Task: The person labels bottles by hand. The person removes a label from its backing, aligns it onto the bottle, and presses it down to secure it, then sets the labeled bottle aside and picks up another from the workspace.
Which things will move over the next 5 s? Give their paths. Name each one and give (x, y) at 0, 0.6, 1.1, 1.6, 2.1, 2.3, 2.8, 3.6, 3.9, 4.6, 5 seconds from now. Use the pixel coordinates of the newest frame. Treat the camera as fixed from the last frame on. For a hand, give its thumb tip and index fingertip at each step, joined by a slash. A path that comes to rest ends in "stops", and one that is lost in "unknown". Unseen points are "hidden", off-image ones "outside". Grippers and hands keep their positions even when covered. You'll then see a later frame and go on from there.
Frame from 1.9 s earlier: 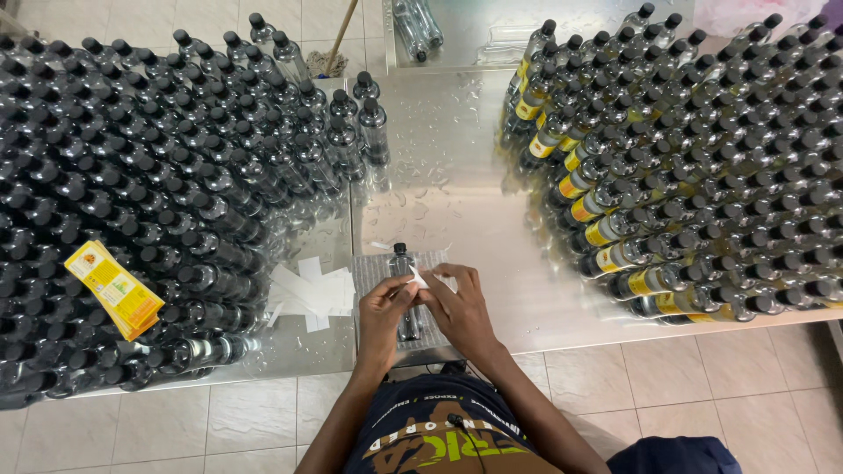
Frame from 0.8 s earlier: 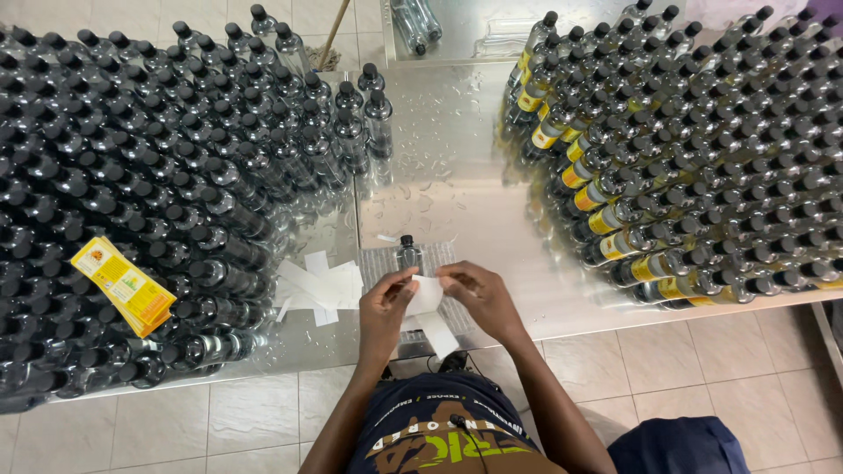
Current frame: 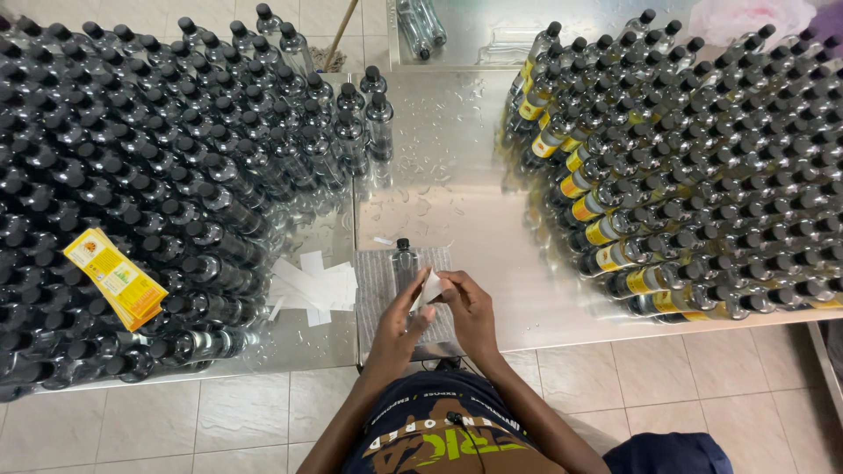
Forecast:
yellow label: (429, 290) (407, 291) (454, 269) (400, 289) (397, 305) (405, 301) (411, 304) (414, 287) stops
white backing paper strip: (427, 290) (382, 290) (313, 294) stops
left hand: (433, 310)/(425, 269) (368, 278)/(383, 270) (268, 300)/(274, 291) (371, 286)/(398, 291) (380, 296)/(377, 298) (390, 300)/(385, 305) (394, 299)/(392, 303) (398, 285)/(398, 293) stops
right hand: (445, 284)/(436, 276) (427, 282)/(417, 279) (477, 265)/(468, 260) (410, 313)/(396, 309) (467, 281)/(456, 268) (435, 332)/(433, 307) (421, 299)/(426, 305) (412, 286)/(422, 285) stops

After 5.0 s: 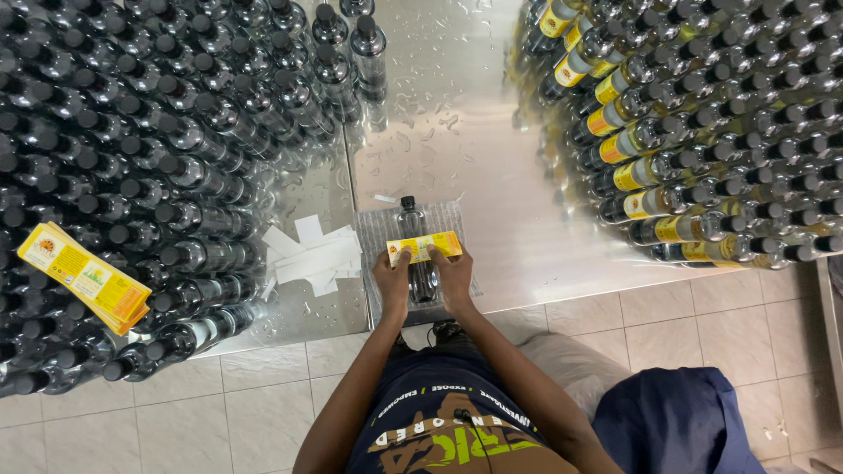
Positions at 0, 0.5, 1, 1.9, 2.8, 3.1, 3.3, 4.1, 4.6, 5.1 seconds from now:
clear bottle with black cap: (416, 250) (416, 250) (415, 251) (409, 301) (456, 317) (457, 297) (459, 296) (461, 285) (443, 276) (440, 262)
yellow label: (424, 246) (423, 247) (421, 250) (424, 293) (484, 336) (480, 343) (479, 342) (470, 294) (445, 286) (451, 275)
left hand: (409, 248)/(405, 249) (408, 246)/(403, 250) (427, 268)/(402, 256) (354, 226)/(376, 200) (439, 239)/(441, 211) (443, 235)/(443, 210) (442, 231)/(441, 208) (401, 192)/(412, 189) (401, 198)/(428, 197) (391, 209)/(408, 194)
right hand: (425, 248)/(435, 239) (422, 249)/(432, 245) (421, 259)/(434, 248) (435, 324)/(433, 303) (476, 245)/(442, 207) (471, 282)/(467, 201) (455, 292)/(470, 203) (471, 322)/(474, 282) (480, 319)/(440, 313) (439, 313)/(450, 272)

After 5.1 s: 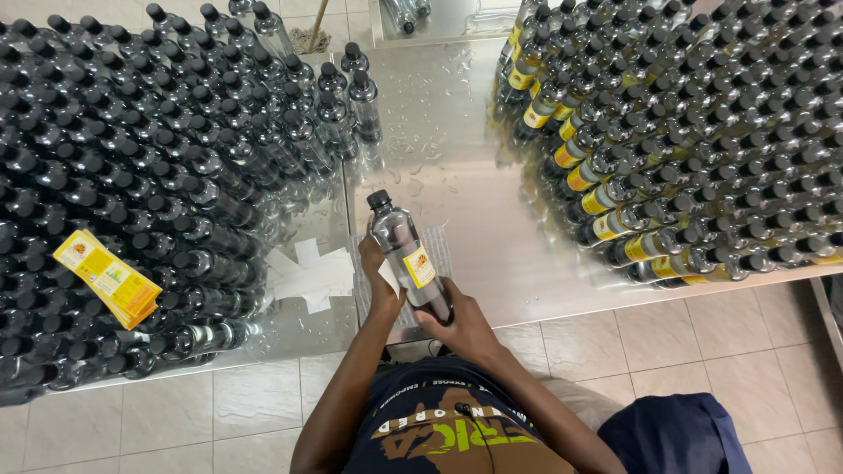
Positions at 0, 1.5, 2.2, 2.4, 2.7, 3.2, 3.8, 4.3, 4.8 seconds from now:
clear bottle with black cap: (410, 258) (519, 255) (545, 138) (555, 130) stops
yellow label: (418, 267) (512, 268) (538, 150) (547, 138) stops
clear bottle with black cap: (366, 108) (366, 108) (366, 108) (366, 108) (366, 108) (371, 105) (419, 263) (405, 276) (405, 276)
yellow label: (108, 275) (108, 275) (108, 275) (108, 275) (108, 275) (108, 275) (115, 274) (199, 254) (439, 257)
white backing paper strip: hidden hidden hidden hidden hidden hidden (116, 274) (199, 254) (435, 256)
left hand: (374, 224)/(391, 214) (516, 295)/(492, 230) (388, 321)/(368, 292) (361, 330)/(347, 304) (255, 349)/(250, 333) (144, 325)/(121, 305) (139, 309)/(134, 301) (176, 285)/(152, 288) (406, 261)/(400, 250)
right hand: (414, 314)/(427, 281) (489, 296)/(501, 262) (517, 167)/(549, 159) (514, 168)/(525, 158) (492, 167)/(496, 154) (361, 121)/(381, 105) (408, 268)/(429, 261) (394, 266)/(409, 239) (414, 270)/(420, 238)

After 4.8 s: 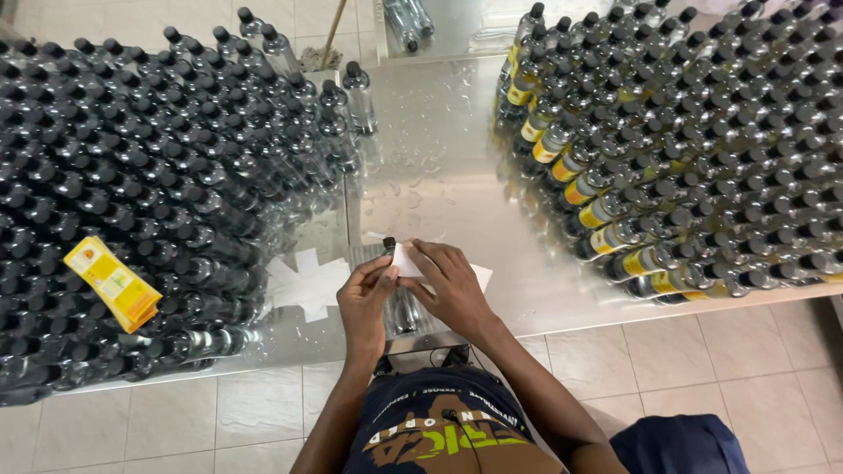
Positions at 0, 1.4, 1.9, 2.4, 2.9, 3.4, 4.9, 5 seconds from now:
yellow label: (424, 267) (417, 277) (428, 272) (438, 293) (443, 304) (427, 262) (422, 284) (408, 276)
white backing paper strip: (421, 266) (418, 277) (429, 272) (439, 293) (444, 305) (426, 261) (420, 280) (403, 272)
left hand: (393, 271)/(388, 260) (395, 261)/(393, 245) (387, 273)/(364, 246) (422, 262)/(422, 257) (429, 262)/(433, 258) (426, 263)/(427, 254) (407, 274)/(408, 259) (385, 266)/(382, 250)
right hand: (399, 279)/(405, 248) (422, 282)/(424, 253) (462, 270)/(468, 247) (444, 260)/(451, 243) (448, 260)/(446, 258) (428, 267)/(432, 251) (444, 281)/(440, 281) (436, 301)/(436, 301)

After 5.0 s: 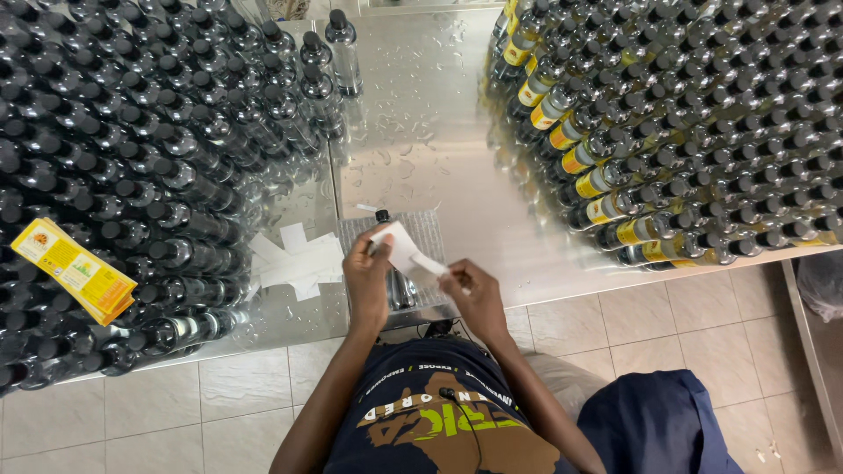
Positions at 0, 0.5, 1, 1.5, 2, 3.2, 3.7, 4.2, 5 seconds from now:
yellow label: (415, 255) (420, 274) (442, 252) (421, 259) (448, 243) (390, 253) (401, 281) (396, 264) (397, 265)
white backing paper strip: (407, 250) (417, 275) (437, 252) (410, 266) (306, 260) stops
left hand: (389, 245)/(384, 227) (425, 253)/(415, 228) (421, 274)/(434, 247) (399, 255)/(406, 249) (267, 268)/(261, 267) (378, 257)/(375, 257) (386, 286)/(382, 289) (387, 265)/(380, 271) (390, 265)/(386, 270)
right hand: (442, 279)/(442, 279) (444, 255)/(439, 255) (453, 254)/(449, 248) (422, 266)/(421, 259) (477, 240)/(469, 236) (419, 293)/(419, 284) (414, 277)/(420, 278) (405, 261)/(411, 262) (405, 260)/(415, 257)

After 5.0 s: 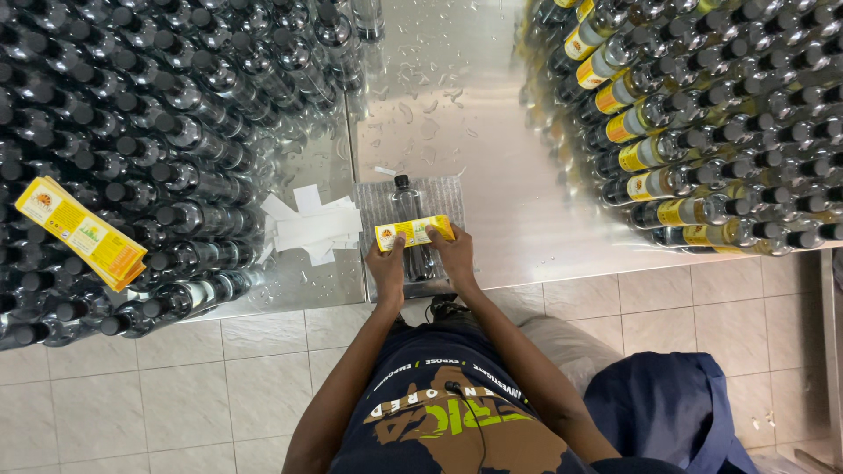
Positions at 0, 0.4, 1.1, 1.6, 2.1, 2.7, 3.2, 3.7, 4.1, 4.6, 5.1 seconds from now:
clear bottle with black cap: (412, 229) (412, 229) (412, 229) (412, 230) (392, 251) (426, 284) (422, 272) (423, 243) (435, 244) (414, 246) (417, 240)
yellow label: (414, 232) (414, 232) (412, 233) (414, 233) (405, 249) (446, 294) (436, 298) (434, 238) (444, 238) (404, 251) (426, 242)
left hand: (406, 233)/(401, 236) (405, 233)/(401, 236) (411, 224)/(402, 231) (419, 261)/(390, 240) (351, 225)/(378, 208) (408, 215)/(418, 199) (416, 206)/(419, 208) (410, 190)/(407, 197) (376, 175)/(394, 169) (393, 210)/(424, 199) (399, 198)/(410, 190)
right hand: (422, 227)/(432, 223) (424, 228)/(433, 223) (419, 233)/(436, 224) (417, 259)/(450, 232) (429, 288)/(433, 250) (444, 236)/(443, 196) (435, 259)/(433, 181) (409, 267)/(450, 187) (444, 286)/(460, 246) (425, 291)/(424, 289) (428, 291)/(457, 239)

